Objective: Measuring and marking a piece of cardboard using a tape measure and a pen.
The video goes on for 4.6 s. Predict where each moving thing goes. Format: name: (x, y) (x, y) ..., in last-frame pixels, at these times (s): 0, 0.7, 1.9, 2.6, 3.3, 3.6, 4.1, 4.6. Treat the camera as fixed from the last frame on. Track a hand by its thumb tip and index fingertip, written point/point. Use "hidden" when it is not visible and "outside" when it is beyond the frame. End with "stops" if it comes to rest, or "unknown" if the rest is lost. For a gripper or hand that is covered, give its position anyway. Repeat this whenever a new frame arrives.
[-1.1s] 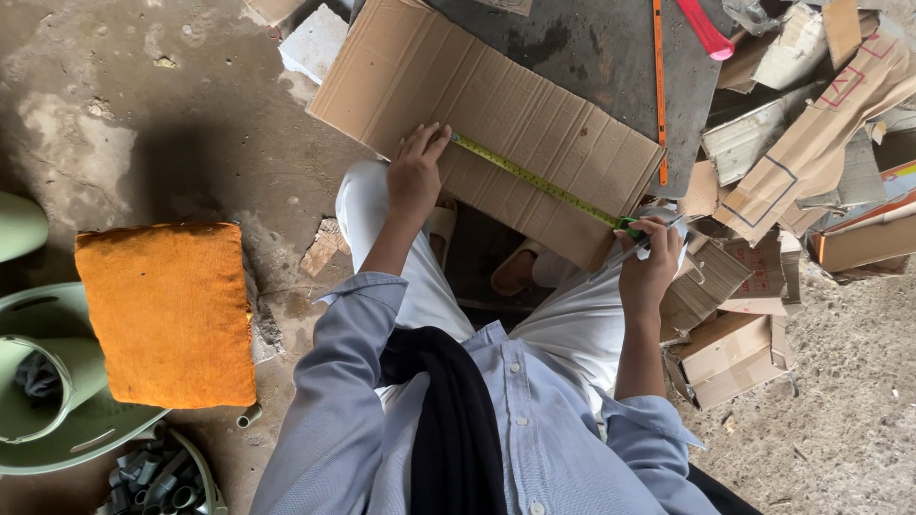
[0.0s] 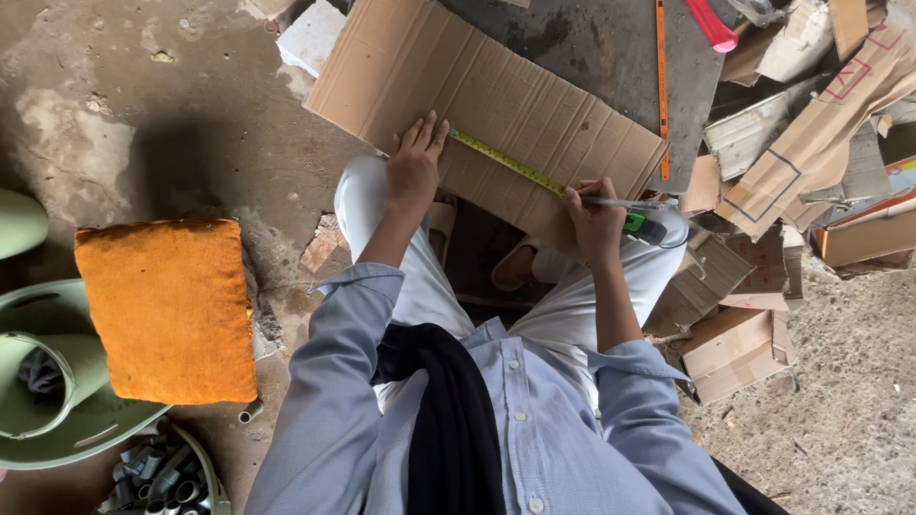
grey pen: (613, 202) (610, 206) (697, 176) (690, 106) (686, 112) (687, 143) (818, 427) (829, 494)
left hand: (426, 156)/(445, 125) (428, 157)/(445, 125) (428, 155)/(445, 124) (441, 151)/(448, 121) (447, 135)/(444, 118) stops
right hand: (568, 189)/(579, 193) (566, 189)/(577, 195) (675, 182)/(682, 166) (682, 140)/(701, 123) (690, 150)/(709, 155) (701, 176)/(710, 178) (891, 468)/outside outside

